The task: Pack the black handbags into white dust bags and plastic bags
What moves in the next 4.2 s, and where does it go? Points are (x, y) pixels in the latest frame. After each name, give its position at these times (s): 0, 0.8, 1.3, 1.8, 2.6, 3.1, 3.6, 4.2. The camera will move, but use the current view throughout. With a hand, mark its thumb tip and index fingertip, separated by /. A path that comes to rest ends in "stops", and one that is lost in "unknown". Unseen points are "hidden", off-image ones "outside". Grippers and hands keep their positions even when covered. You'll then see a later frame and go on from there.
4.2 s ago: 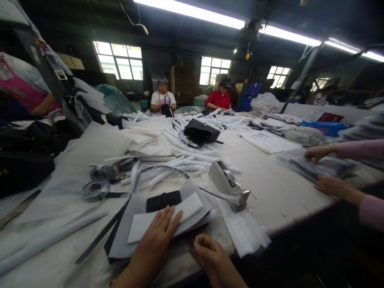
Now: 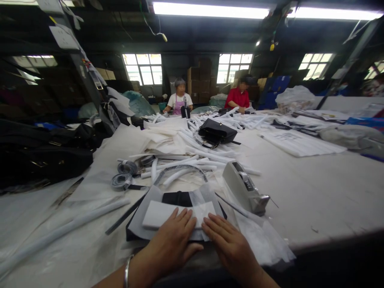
translucent white paper strip: (202, 210) (203, 211) hidden hidden (200, 198) (204, 208) (207, 213) (205, 209)
left hand: (199, 249)/(198, 221) (190, 233)/(205, 222) (190, 230)/(204, 220) (193, 232)/(204, 221) (193, 230)/(204, 220) (193, 232)/(204, 221) (194, 233)/(204, 222) (193, 230)/(204, 220)
right hand: (218, 236)/(202, 227) (214, 260)/(208, 254) unknown

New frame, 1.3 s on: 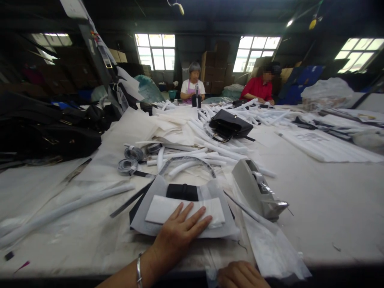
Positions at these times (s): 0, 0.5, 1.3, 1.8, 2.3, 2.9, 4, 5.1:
translucent white paper strip: hidden hidden (208, 195) (211, 207) (213, 211) (212, 208) (209, 206) (208, 203)
left hand: (194, 227)/(210, 219) (197, 229)/(211, 220) (198, 228)/(211, 220) (198, 231)/(211, 221) (199, 232)/(211, 222) (197, 228)/(210, 219) (195, 230)/(205, 224) (201, 235)/(209, 219)

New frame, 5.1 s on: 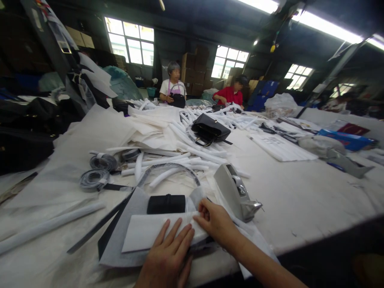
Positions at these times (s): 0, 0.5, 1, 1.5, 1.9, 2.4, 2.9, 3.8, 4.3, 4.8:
piece of clear tape: hidden hidden (269, 212) (266, 221) (260, 243) (193, 228) (193, 222) (192, 223) (191, 225) hidden
left hand: (188, 252)/(195, 233) (186, 252)/(196, 233) (184, 251)/(195, 233) (185, 252)/(195, 233) (185, 251)/(196, 233) (186, 250)/(194, 233) (187, 242)/(192, 234) (187, 245)/(193, 234) (180, 251)/(194, 232) (169, 257)/(186, 236)
right hand: (199, 216)/(201, 213) (249, 192)/(247, 197) (276, 212)/(269, 215) (266, 221)/(264, 223) (267, 247)/(262, 250) (195, 229)/(200, 223) (190, 221)/(194, 209) (194, 227)/(196, 210) (191, 219)/(194, 212) (198, 253)/(185, 237)

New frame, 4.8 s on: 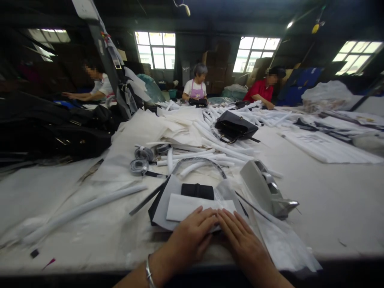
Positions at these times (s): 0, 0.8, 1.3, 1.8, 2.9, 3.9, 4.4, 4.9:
black handbag wrapped in tissue: (196, 199) (196, 195) (200, 193) (200, 192) (199, 183) (200, 196) (199, 198) (198, 200)
folded white dust bag: (201, 210) (201, 197) (206, 193) (206, 191) (203, 176) (206, 200) (205, 202) (205, 205)
translucent white paper strip: (223, 205) (225, 190) (228, 188) (227, 186) (220, 163) (225, 191) (225, 196) (226, 201)
translucent white paper strip: hidden hidden (269, 235) (269, 235) (213, 208) (189, 193) (179, 187) (177, 178)
left hand: (203, 232)/(218, 217) (175, 219)/(193, 206) (178, 216)/(194, 201) (177, 215)/(194, 198) (178, 208)/(184, 185) (184, 220)/(194, 210) unknown
right hand: (228, 235)/(217, 219) (231, 208)/(219, 198) (276, 238)/(270, 225) (270, 227)/(264, 229) (211, 244)/(204, 225) unknown

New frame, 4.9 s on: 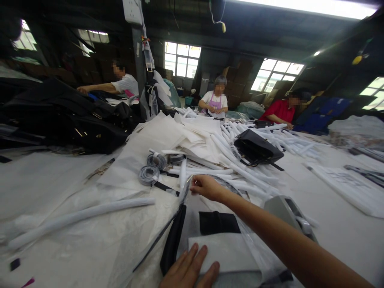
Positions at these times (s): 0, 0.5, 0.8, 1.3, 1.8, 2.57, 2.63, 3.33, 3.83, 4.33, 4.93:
black handbag wrapped in tissue: (218, 240) (217, 244) (223, 241) (225, 246) (224, 247) (225, 247) (225, 246) (224, 244) (221, 241) (221, 241) (219, 233)
folded white dust bag: (229, 253) (229, 257) (233, 254) (235, 260) (235, 261) (236, 260) (235, 259) (235, 258) (230, 255) (230, 254) (230, 259)
translucent white paper strip: (261, 258) (263, 267) (263, 256) (268, 263) (269, 263) (269, 262) (268, 261) (266, 258) (262, 254) (260, 253) (258, 258)
translucent white paper strip: (192, 200) (195, 220) (198, 246) (201, 261) (201, 262) (201, 276) (200, 275) outside outside outside (196, 253)
right hand: (189, 189)/(191, 189) (196, 207)/(194, 200) (211, 269)/(200, 269) outside outside outside outside outside outside outside (207, 250)/(204, 256)

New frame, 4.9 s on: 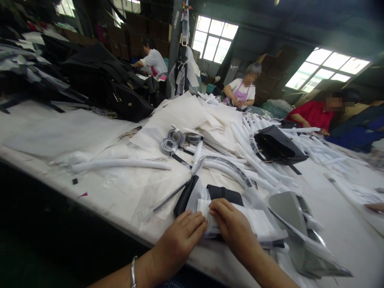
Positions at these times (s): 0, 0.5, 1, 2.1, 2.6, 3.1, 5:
black handbag wrapped in tissue: (227, 200) (227, 196) (230, 198) (228, 207) hidden hidden (216, 195)
folded white dust bag: (234, 219) (234, 215) (236, 216) (234, 219) hidden hidden (218, 208)
translucent white paper strip: (260, 223) (259, 216) (262, 217) (266, 224) hidden hidden (242, 189)
piece of clear tape: hidden hidden hidden hidden (342, 285) outside hidden
left hand: (198, 232)/(209, 225) (197, 235)/(207, 223) (204, 232)/(207, 221) (207, 238)/(209, 220) unknown
right hand: (214, 210)/(210, 213) (211, 211)/(210, 213) (210, 209)/(210, 208) (366, 260)/(350, 254) (345, 287)/(334, 283) outside (203, 220)/(206, 222)

